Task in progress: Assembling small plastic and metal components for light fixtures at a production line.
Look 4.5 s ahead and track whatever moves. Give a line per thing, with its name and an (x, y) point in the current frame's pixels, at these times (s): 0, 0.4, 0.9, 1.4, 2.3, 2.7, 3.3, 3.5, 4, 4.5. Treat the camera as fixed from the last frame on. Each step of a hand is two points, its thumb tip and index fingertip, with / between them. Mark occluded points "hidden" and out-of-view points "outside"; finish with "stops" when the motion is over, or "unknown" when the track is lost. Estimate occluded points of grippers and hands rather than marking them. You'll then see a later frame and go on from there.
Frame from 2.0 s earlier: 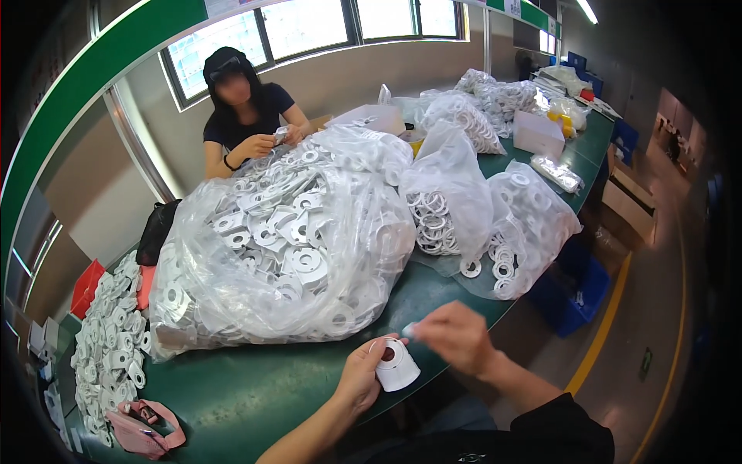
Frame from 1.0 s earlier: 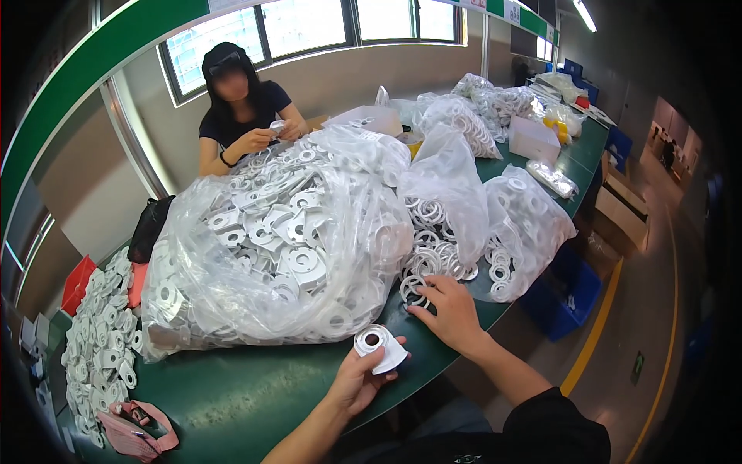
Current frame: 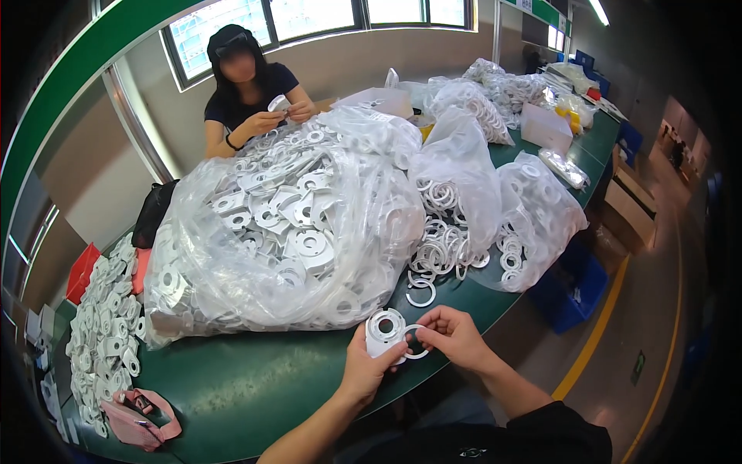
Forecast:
white plastic plate with hole: (385, 334) (403, 340) (406, 348) (399, 344) (412, 322) (418, 341) (412, 315) (413, 316) (341, 326) hidden
white plastic washer: (386, 326) (404, 329) (409, 335) (403, 335) hidden hidden hidden hidden hidden hidden
white C-shaped ring: (415, 341) (405, 324) (409, 334) (403, 332) hidden hidden hidden hidden hidden hidden
left hand: (407, 344)/(394, 323) (408, 353)/(406, 323) (407, 353)/(410, 327) (407, 347)/(407, 330) (407, 332)/(400, 323) (408, 331)/(400, 336) (413, 332)/(401, 315) (408, 334)/(399, 319) (326, 326)/(316, 303) (85, 288)/(75, 296)
right hand: (421, 330)/(419, 322) (415, 316)/(412, 311) (406, 330)/(396, 328) (407, 321)/(401, 317) (418, 300)/(414, 303) (414, 323)/(415, 326) (426, 295)/(427, 299) (413, 306)/(419, 304) (428, 296)/(413, 311) (406, 312)/(396, 321)

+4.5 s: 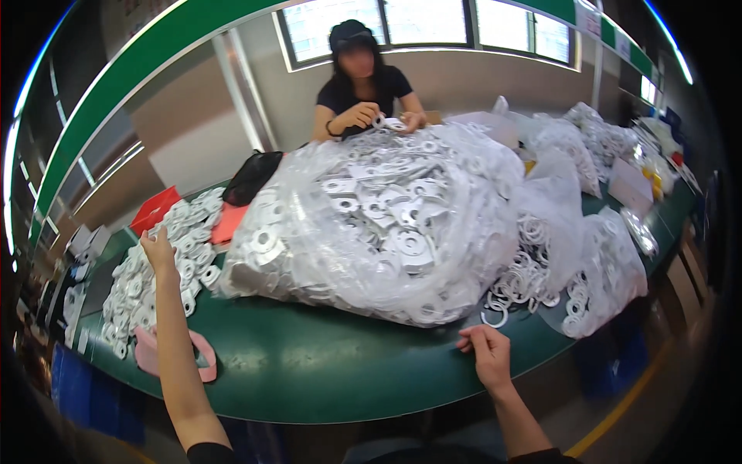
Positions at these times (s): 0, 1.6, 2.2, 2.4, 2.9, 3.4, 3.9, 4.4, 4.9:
white plastic plate with hole: (414, 247) (405, 246) (378, 222) (387, 226) (443, 349) (449, 363) (448, 352) (454, 347) (452, 347)
white plastic washer: hidden hidden hidden (553, 296) (492, 334) (451, 351) (448, 340) (454, 337) (453, 337)
white C-shaped ring: hidden hidden hidden hidden hidden hidden (483, 322) (522, 294) (456, 335)
clear bag of white washers: (603, 273) (580, 269) (597, 274) stops
left hand: (162, 225)/(147, 229) (396, 261)/(396, 239) (370, 218)/(375, 218) (378, 228)/(382, 224) (428, 324)/(456, 337) (446, 343)/(458, 341) (447, 343)/(456, 336) (456, 357)/(459, 333) (455, 360)/(456, 331)
right hand: (474, 328)/(461, 335) (634, 229)/(634, 232) (577, 281)/(582, 276) (546, 307)/(555, 298) (501, 323)/(493, 316) (462, 344)/(462, 335) (483, 330)/(489, 325) (521, 296)/(518, 285) (470, 331)/(465, 331)

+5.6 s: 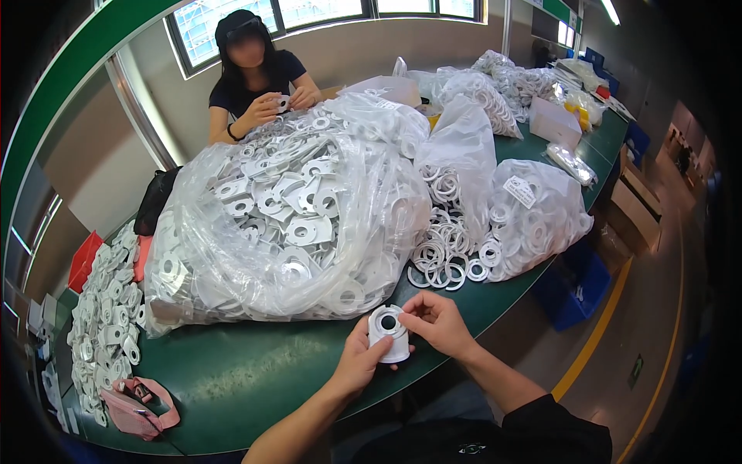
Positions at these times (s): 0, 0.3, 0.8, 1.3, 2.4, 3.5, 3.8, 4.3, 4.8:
white plastic plate with hole: (388, 334) (395, 343) (398, 356) (396, 360) (405, 349) (393, 330) (349, 331) hidden hidden
white plastic washer: (388, 322) (400, 335) (402, 345) (400, 349) (396, 345) (388, 320) hidden hidden hidden
white C-shaped ring: (390, 321) (400, 334) (402, 344) (400, 348) (396, 344) (388, 319) hidden hidden hidden
left hand: (394, 339)/(394, 315) (399, 346)/(399, 325) (393, 338)/(390, 342) (392, 341)/(387, 347) (388, 334)/(380, 342) (393, 338)/(389, 323) (335, 342)/(327, 337) (76, 314)/(81, 322) (277, 235)/(270, 214)
right hand: (404, 317)/(404, 309) (404, 318)/(397, 318) (401, 331)/(399, 333) (399, 334)/(406, 333) (400, 333)/(397, 330) (403, 314)/(400, 316) (434, 292)/(423, 301) (424, 297)/(416, 305) (416, 307)/(408, 313)

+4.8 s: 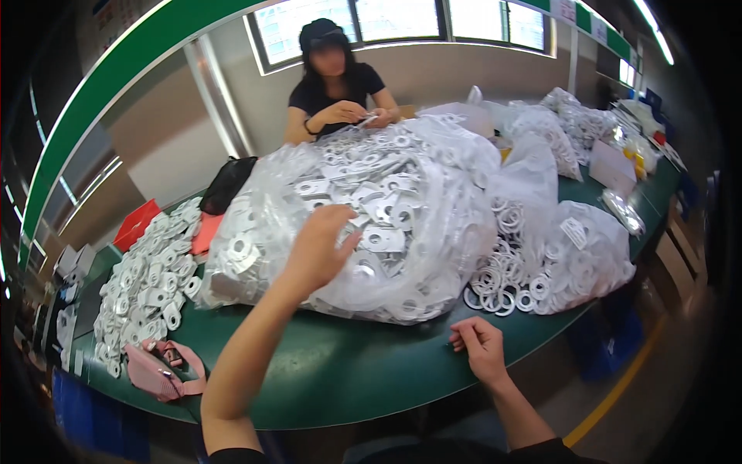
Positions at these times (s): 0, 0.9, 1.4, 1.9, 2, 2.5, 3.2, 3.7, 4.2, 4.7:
white plastic plate with hole: (381, 239) (434, 354) (435, 352) (438, 347) (435, 347) (438, 344) (438, 344) (437, 351) (427, 364) (438, 333)
white plastic washer: hidden (501, 305) (436, 340) (440, 336) (437, 336) (438, 333) (439, 334) (441, 341) (431, 355) (433, 326)
white C-shaped ring: hidden hidden hidden (503, 308) (510, 284) (502, 299) (442, 332) (441, 339) (431, 354) (433, 325)
left hand: (352, 236)/(349, 216) (425, 324)/(451, 331) (434, 342)/(445, 336) (443, 347)/(448, 335) (444, 350)/(447, 335) (443, 359)/(445, 331) (445, 357)/(445, 329) (443, 355)/(447, 335) (433, 345)/(429, 348) (434, 338)/(436, 330)
right hand: (465, 325)/(456, 329) (504, 320)/(509, 315) (475, 333)/(476, 320) (503, 308)/(509, 304) (513, 292)/(516, 285) (502, 289)/(493, 283) (457, 332)/(453, 333) (459, 333)/(461, 320) (438, 339)/(433, 340) (458, 325)/(448, 323)

